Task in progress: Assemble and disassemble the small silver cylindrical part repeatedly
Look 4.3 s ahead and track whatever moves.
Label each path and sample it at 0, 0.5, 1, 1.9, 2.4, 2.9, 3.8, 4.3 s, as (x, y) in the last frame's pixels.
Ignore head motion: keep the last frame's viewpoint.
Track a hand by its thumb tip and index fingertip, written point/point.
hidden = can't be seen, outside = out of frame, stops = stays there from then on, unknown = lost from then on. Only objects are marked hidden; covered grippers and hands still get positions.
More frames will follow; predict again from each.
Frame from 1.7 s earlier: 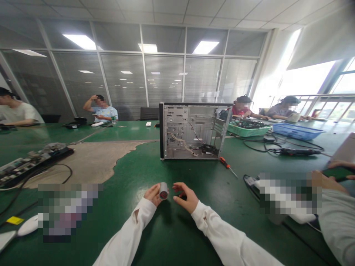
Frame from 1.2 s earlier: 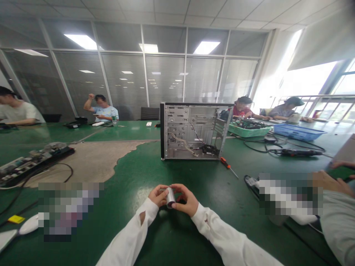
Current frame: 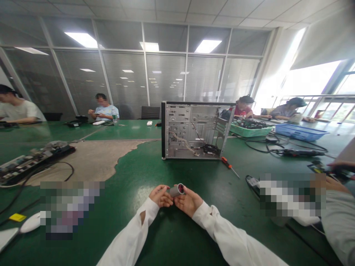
silver cylindrical part: (176, 190) (178, 186) (179, 186) (174, 193) (173, 194) (166, 192) stops
left hand: (168, 186)/(169, 188) (167, 187)/(168, 188) (168, 188)/(168, 188) (169, 190)/(169, 190) (175, 201)/(172, 190) (167, 199)/(166, 188) stops
right hand: (183, 187)/(176, 188) (184, 183)/(179, 186) (185, 181)/(178, 188) (175, 204)/(177, 186) (178, 203)/(171, 190) (179, 207)/(172, 188) (168, 209)/(164, 189) (170, 208)/(166, 188)

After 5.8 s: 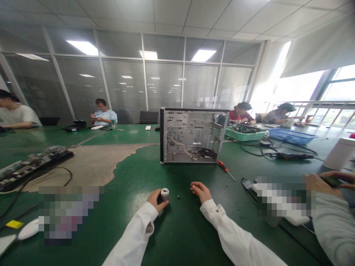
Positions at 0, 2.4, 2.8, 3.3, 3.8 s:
silver cylindrical part: (165, 195) (284, 233) stops
left hand: (167, 202)/(165, 192) (161, 195)/(162, 187) stops
right hand: (193, 186)/(191, 184) (274, 223)/(289, 209) (183, 206)/(174, 196) (227, 202)/(223, 197) (281, 224)/(279, 219)

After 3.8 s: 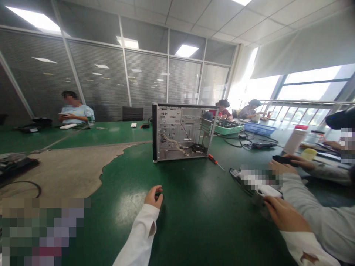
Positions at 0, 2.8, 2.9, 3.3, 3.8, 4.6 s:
silver cylindrical part: (258, 199) (252, 190) (249, 190) (177, 197) (165, 199) (166, 197)
right hand: (266, 204)/(264, 200) (251, 192)/(251, 189) (247, 190)/(244, 184) (177, 201)/(170, 186) (173, 202)/(171, 185) (167, 203)/(163, 189)

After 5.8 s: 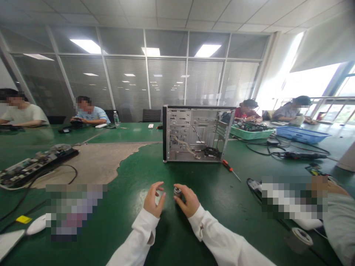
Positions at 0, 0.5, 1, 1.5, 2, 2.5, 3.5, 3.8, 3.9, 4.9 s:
silver cylindrical part: (298, 241) (298, 241) (298, 241) (298, 241) (298, 241) (298, 241) (303, 235) (230, 209) (203, 203) (168, 192)
silver cylindrical part: (177, 194) (258, 194) (260, 200) stops
left hand: (164, 194)/(163, 184) (157, 191)/(157, 183) (157, 192)/(158, 184) (157, 192)/(158, 184) (158, 191)/(159, 184) (160, 189)/(160, 183) (161, 189)/(160, 182) (161, 190)/(160, 183) (161, 191)/(160, 184) (169, 198)/(170, 188)
right hand: (179, 197)/(176, 185) (255, 192)/(256, 188) (277, 212)/(280, 202) (272, 221)/(273, 225) (270, 203)/(269, 202) outside/(329, 254) (300, 237)/(300, 226) (232, 216)/(228, 202) (205, 210)/(202, 194) (177, 197)/(176, 184)

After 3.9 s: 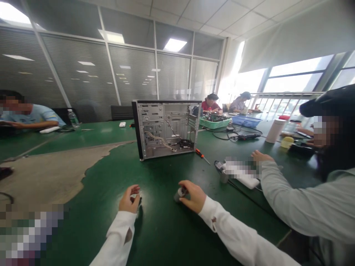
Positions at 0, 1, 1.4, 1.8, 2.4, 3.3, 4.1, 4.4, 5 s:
silver cylindrical part: (181, 194) (146, 193) (146, 193) (144, 191) (147, 196) (151, 188) (149, 193) (149, 193) (144, 191)
left hand: (139, 194)/(138, 186) (148, 198)/(149, 187) (147, 195)/(139, 187) (140, 192)/(137, 186) (144, 191)/(143, 189) (145, 196)/(143, 189) (150, 199)/(145, 188) (146, 196)/(145, 190) (140, 189)/(145, 192)
right hand: (183, 199)/(179, 185) (157, 194)/(154, 182) (157, 194)/(153, 183) (153, 201)/(150, 188) (150, 205)/(149, 188) (155, 185)/(152, 186) (154, 185)/(150, 204) (154, 185)/(148, 204) (152, 199)/(152, 182)

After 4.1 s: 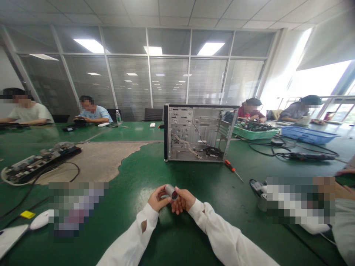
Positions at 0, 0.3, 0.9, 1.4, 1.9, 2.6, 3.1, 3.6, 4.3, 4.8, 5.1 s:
silver cylindrical part: (171, 192) (170, 193) (166, 189) (173, 187) (170, 191) (166, 198) (166, 199) (164, 194) (161, 193) (161, 192) (173, 200)
left hand: (171, 199)/(168, 187) (168, 195)/(167, 189) (163, 186)/(167, 190) (162, 187)/(166, 189) (169, 195)/(166, 182) (169, 200)/(169, 192) (169, 202)/(169, 194) (167, 197)/(163, 192) (162, 202)/(160, 190) (156, 200)/(158, 190) (167, 204)/(169, 202)
right hand: (176, 186)/(171, 204) (176, 186)/(169, 203) (173, 199)/(175, 182) (175, 192)/(179, 183) unknown

